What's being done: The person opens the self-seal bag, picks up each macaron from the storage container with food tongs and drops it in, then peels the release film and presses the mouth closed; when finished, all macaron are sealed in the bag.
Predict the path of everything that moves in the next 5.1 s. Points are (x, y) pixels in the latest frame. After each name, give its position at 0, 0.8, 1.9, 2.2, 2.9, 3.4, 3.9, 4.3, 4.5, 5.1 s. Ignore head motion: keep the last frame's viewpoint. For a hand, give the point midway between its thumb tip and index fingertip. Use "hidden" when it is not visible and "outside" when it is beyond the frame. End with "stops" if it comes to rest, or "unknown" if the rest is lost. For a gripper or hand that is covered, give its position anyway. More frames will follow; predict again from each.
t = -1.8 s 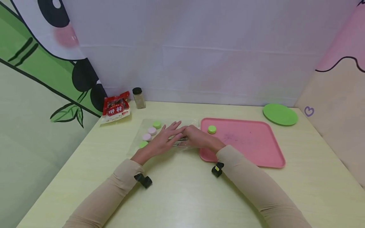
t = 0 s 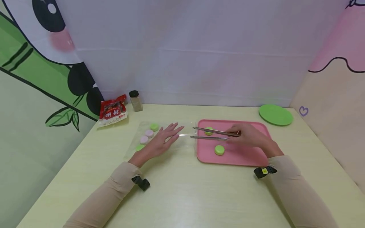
metal food tongs: (220, 135) (235, 134) (219, 135) (210, 135) (191, 133) (187, 133) (186, 133) (189, 133) (196, 131) (228, 135)
green macaron: (209, 131) (209, 131) (192, 132) (184, 134) (169, 132) (158, 131) stops
right hand: (220, 139) (235, 138) (219, 138) (210, 140) (186, 137) (180, 135) (179, 135) (184, 135) (192, 136) (227, 138)

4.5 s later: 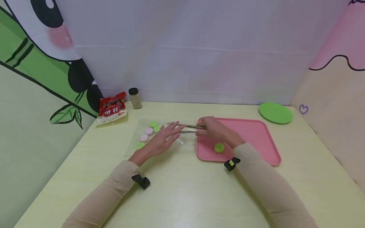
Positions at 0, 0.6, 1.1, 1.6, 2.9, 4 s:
metal food tongs: (195, 129) (227, 133) (246, 139) (247, 148) (222, 138) (188, 139)
green macaron: (219, 148) (219, 148) (219, 148) (219, 148) (195, 136) hidden
right hand: (191, 134) (226, 136) (246, 143) (249, 150) (224, 141) (181, 141)

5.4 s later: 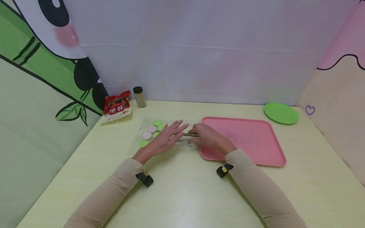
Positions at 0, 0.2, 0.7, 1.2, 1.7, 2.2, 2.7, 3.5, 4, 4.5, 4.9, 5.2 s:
metal food tongs: (186, 137) (187, 137) (186, 138) (188, 134) (207, 133) (247, 124) (273, 117) (301, 142) (306, 152) (298, 146) stops
right hand: (182, 138) (183, 138) (182, 141) (184, 138) (206, 138) (240, 130) (262, 126) (289, 147) (289, 155) (286, 133) (228, 123) (191, 136)

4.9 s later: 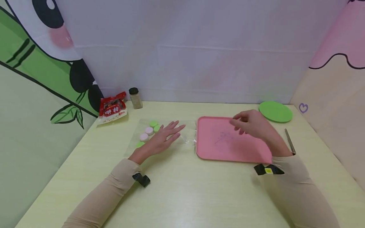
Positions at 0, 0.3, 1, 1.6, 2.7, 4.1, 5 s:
clear self-seal bag: (161, 136) (161, 136) (168, 135) (171, 135) (162, 162) (167, 148) (167, 144)
left hand: (177, 130) (178, 130) (172, 116) (164, 122) (142, 148) (145, 126) (145, 125)
right hand: (224, 123) (188, 138) (176, 147) (177, 149) (183, 134) (186, 128) (186, 130)

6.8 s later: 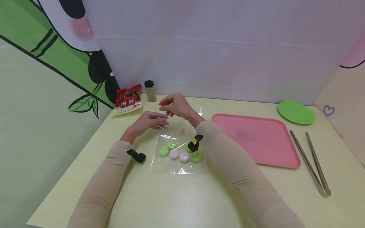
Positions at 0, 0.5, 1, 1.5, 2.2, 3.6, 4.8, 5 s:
thin clear release film strip: hidden hidden hidden hidden hidden (234, 91) (265, 105) (269, 107)
right hand: (155, 108) (157, 108) (156, 107) (160, 105) (161, 103) (246, 82) unknown

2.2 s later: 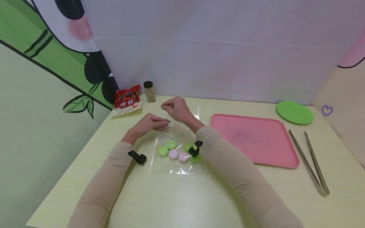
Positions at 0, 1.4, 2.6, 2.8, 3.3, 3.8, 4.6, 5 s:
clear self-seal bag: (179, 140) (180, 142) (180, 143) (180, 142) (181, 141) (185, 134) (188, 132) (188, 132)
thin clear release film strip: hidden (228, 100) (262, 115) (266, 117) stops
left hand: (163, 123) (160, 120) (160, 120) (161, 120) (162, 119) (165, 113) (164, 103) (163, 104)
right hand: (157, 107) (245, 89) unknown

